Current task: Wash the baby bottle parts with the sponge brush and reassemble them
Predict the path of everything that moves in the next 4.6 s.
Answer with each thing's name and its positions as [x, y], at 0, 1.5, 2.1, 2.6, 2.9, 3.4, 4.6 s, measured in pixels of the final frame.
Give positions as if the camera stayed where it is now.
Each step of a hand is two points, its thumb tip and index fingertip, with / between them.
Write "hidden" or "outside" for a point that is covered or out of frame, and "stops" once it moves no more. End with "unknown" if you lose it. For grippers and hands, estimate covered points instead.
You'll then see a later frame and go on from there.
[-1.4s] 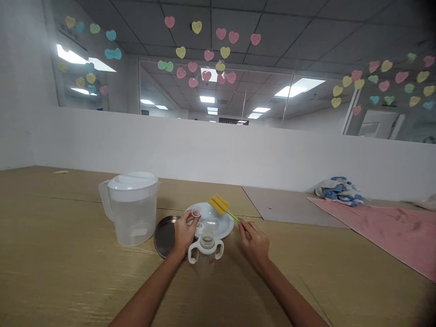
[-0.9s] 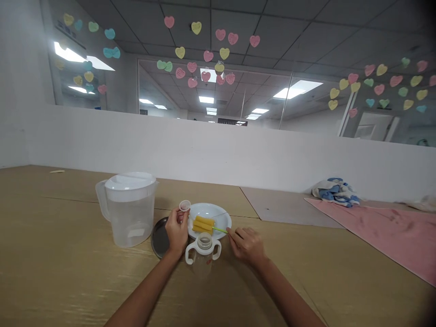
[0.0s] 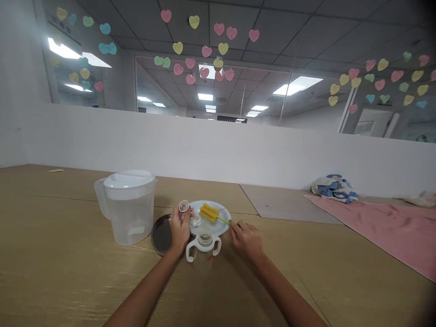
yellow sponge brush with green handle: [218, 217] [223, 213] [225, 211] [224, 209] [212, 219] [212, 223] [216, 217]
weighted straw with round top: [184, 208] [173, 243] hidden hidden hidden hidden [175, 241]
clear bottle cap: [210, 219] [210, 219] [208, 218] [199, 206] [189, 213] [197, 219] [166, 219]
left hand: [189, 207]/[187, 206] [178, 216]/[177, 219] [206, 212]/[203, 213] [202, 209]/[204, 208] [188, 217]/[195, 205] [196, 222]/[198, 212] [168, 218]/[166, 206]

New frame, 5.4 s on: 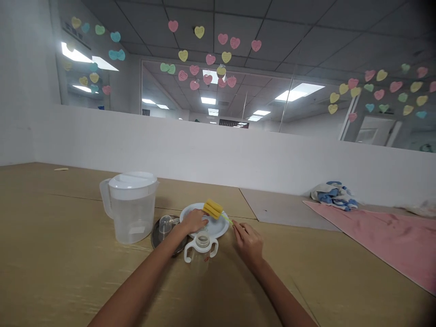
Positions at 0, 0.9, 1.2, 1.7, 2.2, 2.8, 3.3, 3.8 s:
yellow sponge brush with green handle: [222, 215] [223, 212] [216, 218] [215, 221] [216, 220] [218, 217] stops
white screw collar ring: [196, 223] [196, 223] [196, 223] [196, 223] [196, 223] [192, 208] [168, 231] [167, 230]
clear silicone nipple: hidden [198, 206] [187, 212] [166, 221] hidden hidden hidden hidden

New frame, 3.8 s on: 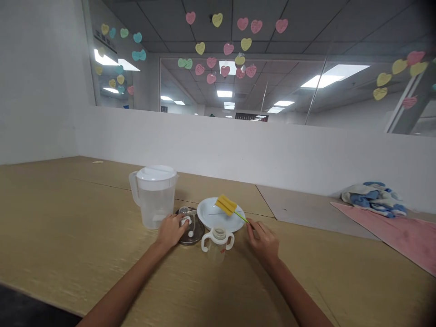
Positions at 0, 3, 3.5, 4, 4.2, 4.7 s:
yellow sponge brush with green handle: [235, 212] hidden hidden hidden [260, 201] [227, 200]
baby bottle with white handles: [217, 244] [217, 244] [217, 244] [217, 244] [218, 243] [200, 202]

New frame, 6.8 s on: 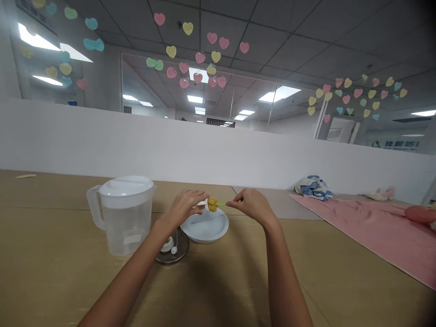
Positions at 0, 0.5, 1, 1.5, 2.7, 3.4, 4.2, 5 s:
yellow sponge brush with green handle: [218, 204] [212, 204] [242, 207] [237, 215] [234, 241] stops
baby bottle with white handles: [199, 205] [194, 204] [197, 209] [207, 246] [206, 264] stops
weighted straw with round top: [175, 245] [175, 245] [175, 245] [175, 245] hidden [172, 241] [177, 221] [194, 232]
thin wire straw brush: [212, 219] [212, 219] [212, 219] [212, 219] [205, 220] [214, 223] [213, 220] [215, 209]
left hand: [200, 212]/[210, 199] [201, 211]/[210, 197] [197, 213]/[207, 209] [208, 247]/[201, 220] [178, 241]/[180, 238] [173, 229]/[175, 227] [185, 216]/[184, 215] [194, 232]/[198, 232]
right hand: [227, 203]/[235, 211] [224, 203]/[234, 214] [255, 207]/[258, 209] [245, 217]/[248, 219] [223, 216]/[222, 217] [225, 206]/[226, 210] [212, 199]/[210, 197] [225, 180]/[220, 191]

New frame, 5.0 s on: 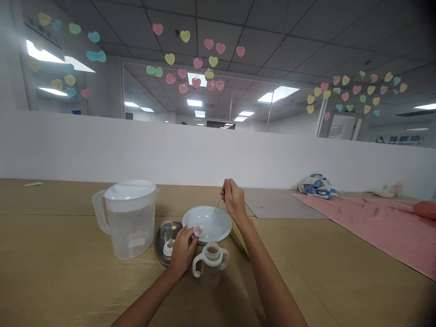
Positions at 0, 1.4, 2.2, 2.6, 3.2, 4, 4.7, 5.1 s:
weighted straw with round top: [198, 233] [205, 220] [202, 234] [203, 230] [204, 230] [204, 233] hidden hidden
thin wire straw brush: [217, 208] [216, 201] [209, 219] [207, 217] [207, 220] hidden hidden hidden
right hand: [227, 181]/[222, 191] [214, 186]/[212, 201] [207, 195]/[207, 209] [204, 193]/[207, 210] [201, 197]/[204, 212] [202, 225]/[197, 226] [197, 228]/[193, 228] [193, 226]/[192, 226]

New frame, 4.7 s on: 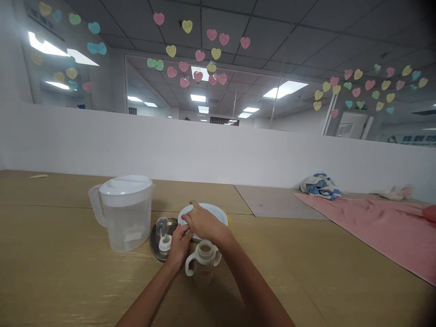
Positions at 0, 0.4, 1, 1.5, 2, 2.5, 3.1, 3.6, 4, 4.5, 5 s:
weighted straw with round top: hidden hidden [196, 226] [198, 225] [198, 228] [198, 229] [196, 225] [207, 222] [201, 230] [209, 215] [202, 228]
thin wire straw brush: hidden hidden hidden [200, 210] [211, 203] [213, 214] [214, 213] [214, 213] [215, 213] [215, 213] hidden
left hand: [195, 227]/[199, 233] [194, 225]/[199, 226] [198, 227]/[200, 232] [199, 227]/[201, 227] [199, 228]/[202, 230] [199, 229]/[201, 229] [198, 229]/[200, 234] [192, 226]/[191, 215] [192, 226]/[190, 216] [180, 227]/[183, 218] unknown
right hand: [191, 225]/[188, 224] [188, 223]/[187, 222] [192, 205]/[194, 210] [199, 192]/[202, 200] [227, 188]/[227, 195] [226, 206]/[226, 212] [199, 234]/[193, 228] [210, 227]/[208, 225] [204, 234]/[203, 235] [201, 201]/[199, 207] [196, 229]/[200, 231]

